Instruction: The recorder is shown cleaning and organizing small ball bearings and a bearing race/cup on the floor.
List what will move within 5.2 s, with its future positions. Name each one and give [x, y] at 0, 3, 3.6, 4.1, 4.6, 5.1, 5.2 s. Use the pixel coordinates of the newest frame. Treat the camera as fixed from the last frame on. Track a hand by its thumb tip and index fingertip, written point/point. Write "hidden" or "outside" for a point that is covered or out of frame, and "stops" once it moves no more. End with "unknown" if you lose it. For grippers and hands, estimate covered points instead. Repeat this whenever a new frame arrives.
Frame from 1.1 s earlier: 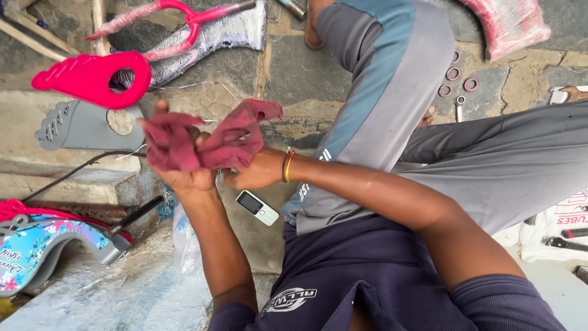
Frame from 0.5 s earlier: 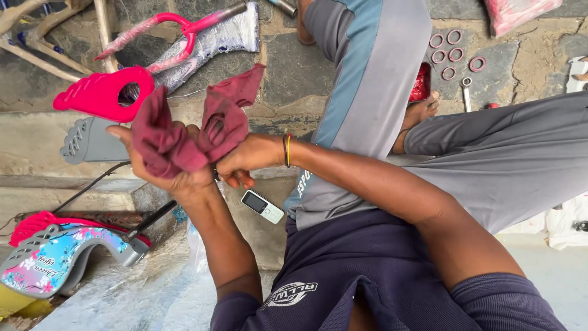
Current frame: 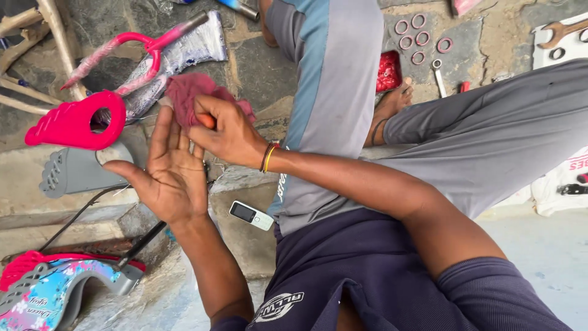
maroon cloth rag: [200, 97] hidden hidden [335, 174] stops
small clear plastic bag: hidden hidden [494, 79] [562, 123] [542, 143] [507, 148] [504, 149]
bunch of small steel ball bearings: hidden hidden [488, 79] [543, 133] [521, 143] [499, 152] [494, 153]
left hand: [102, 161]/[169, 102] [385, 27]/[369, 15] outside [553, 108]/[571, 100] [550, 136]/[555, 132] [523, 134]/[523, 140] [519, 134]/[521, 141]
right hand: [188, 128]/[207, 125] [451, 105]/[457, 104] [505, 75]/[504, 70] [587, 120]/outside [572, 140]/[576, 133] [534, 149]/[537, 146] [533, 149]/[533, 145]

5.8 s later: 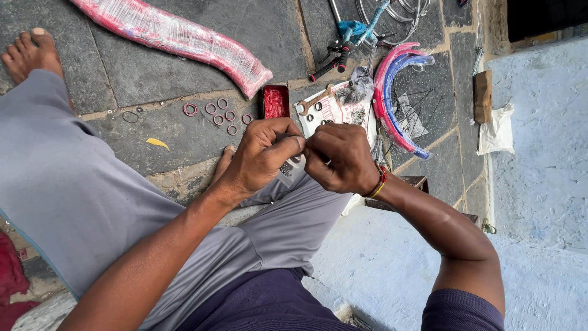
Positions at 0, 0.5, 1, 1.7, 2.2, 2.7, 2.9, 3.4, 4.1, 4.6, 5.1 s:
small clear plastic bag: [290, 166] [294, 152] [271, 131] [251, 146] [256, 135] [257, 136] [258, 137] [258, 137] [263, 136] [264, 135] [272, 136]
bunch of small steel ball bearings: [287, 169] [272, 151] [255, 132] [251, 139] [256, 139] [250, 145] [250, 143] [250, 142] [252, 145] stops
left hand: [299, 142]/[299, 151] [303, 151]/[306, 151] [277, 122]/[283, 126] [245, 150]/[246, 111] [232, 119]/[254, 113] [228, 118]/[261, 121] [230, 116]/[261, 119] [231, 118]/[259, 118] [247, 122]/[262, 123] [240, 121]/[265, 120] [235, 120]/[267, 123]
right hand: [310, 153]/[320, 154] [313, 147]/[311, 138] [270, 179]/[273, 182] [263, 142]/[250, 130] [272, 128]/[268, 124] [272, 135]/[273, 129] [271, 136]/[272, 130] [271, 138]/[271, 132] [267, 134]/[274, 132] [270, 136]/[276, 131] [273, 138]/[283, 134]

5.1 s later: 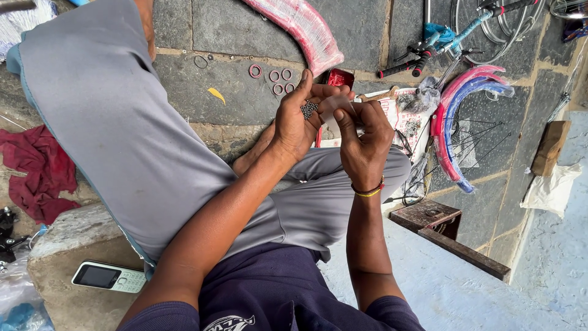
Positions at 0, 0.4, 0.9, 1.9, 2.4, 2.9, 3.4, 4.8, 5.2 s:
small clear plastic bag: [334, 109] [379, 88] hidden hidden hidden hidden hidden hidden hidden
bunch of small steel ball bearings: [309, 109] [301, 102] [214, 54] [342, 79] [421, 110] [443, 125] [450, 131] [446, 134] [443, 134]
greased metal bearing race ring: [274, 75] [274, 75] [274, 75] [431, 69] outside [526, 124] [496, 131] [487, 132] [482, 131]
left hand: [303, 72]/[334, 92] [285, 56]/[320, 85] outside/[213, 35] [382, 31]/[416, 2] [465, 81]/[494, 54] [472, 42]/[527, 76] [452, 31]/[534, 78] [448, 35]/[532, 81] [447, 34]/[526, 80]
right hand: [335, 110]/[346, 112] [380, 85]/[382, 84] [263, 96]/[268, 81] [427, 87]/[429, 43] [530, 139]/outside [481, 138]/[561, 77] [461, 179]/[499, 122] [445, 187]/[464, 140] [441, 188]/[456, 145]

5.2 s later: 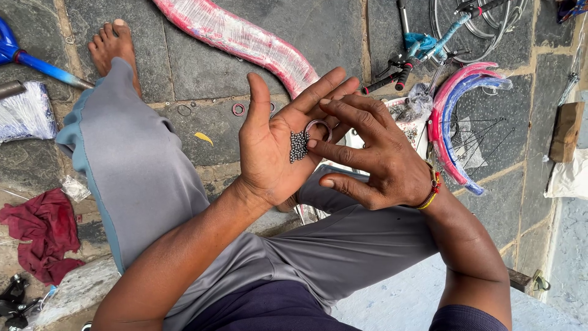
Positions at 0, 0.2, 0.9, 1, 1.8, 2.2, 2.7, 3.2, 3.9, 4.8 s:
bunch of small steel ball bearings: [298, 146] [300, 147] [297, 143] [297, 143] [293, 149] [288, 145] [290, 148] [289, 147] [288, 145] [282, 149]
greased metal bearing race ring: [318, 132] [321, 134] [323, 135] [325, 134] [323, 140] [327, 150] [306, 142] [308, 136] [308, 132] [299, 139]
left hand: [242, 78]/[341, 74] [246, 80]/[344, 76] [243, 78]/[344, 72] [246, 79]/[342, 77] [260, 81]/[309, 131] [267, 83]/[334, 83] [239, 81]/[334, 81] [231, 84]/[332, 77] [228, 81]/[326, 73] [223, 86]/[322, 74]
right hand: [325, 189]/[314, 149] [323, 183]/[315, 141] [332, 152]/[318, 109] [333, 150]/[324, 110] [329, 155]/[323, 120] [335, 159]/[324, 124] [316, 163]/[300, 125] [318, 177]/[302, 148] [312, 151]/[312, 99] [311, 172]/[294, 137]

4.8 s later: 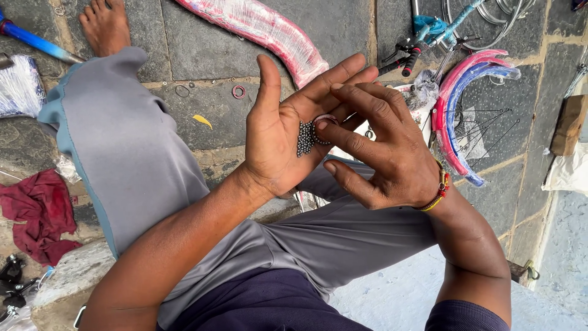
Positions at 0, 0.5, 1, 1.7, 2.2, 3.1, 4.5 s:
left hand: [253, 62]/[358, 64] [253, 65]/[355, 71] [250, 64]/[351, 67] [257, 68]/[348, 63] [245, 65]/[349, 66] [247, 67]/[350, 66] [253, 73]/[348, 72]
right hand: [331, 166]/[321, 128] [327, 166]/[316, 129] [322, 158]/[324, 106] [318, 144]/[309, 100] [327, 163]/[316, 129] [322, 149]/[323, 100] [320, 159]/[320, 110]

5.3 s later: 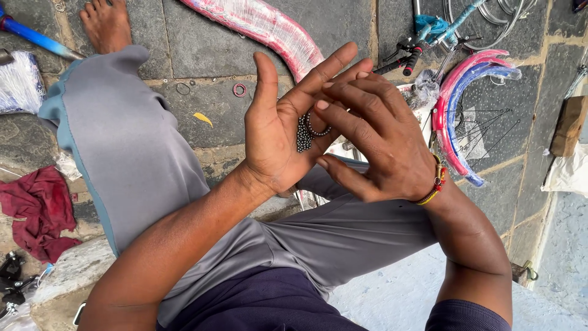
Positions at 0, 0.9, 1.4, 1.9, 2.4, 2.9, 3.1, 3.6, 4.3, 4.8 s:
bunch of small steel ball bearings: [303, 134] [301, 137] [302, 134] [302, 136] [299, 139] [297, 141] [296, 140] [294, 140] stops
greased metal bearing race ring: [318, 122] [316, 119] [323, 117] [322, 114] [319, 135] [316, 133] [314, 131] [312, 131] [314, 124] [309, 125]
left hand: [251, 61]/[349, 58] [247, 60]/[350, 59] [251, 58]/[351, 57] [249, 59]/[351, 59] [253, 65]/[348, 61] [249, 67]/[348, 67] [240, 66]/[344, 67] [240, 68]/[343, 63] [233, 63]/[335, 58] [241, 66]/[337, 63]
right hand: [325, 157]/[320, 107] [316, 162]/[308, 124] [326, 134]/[330, 81] [329, 137]/[314, 115] [331, 150]/[306, 113] [323, 160]/[315, 118] [324, 166]/[313, 131] [317, 167]/[305, 133] [315, 142]/[315, 92] [315, 144]/[301, 105]

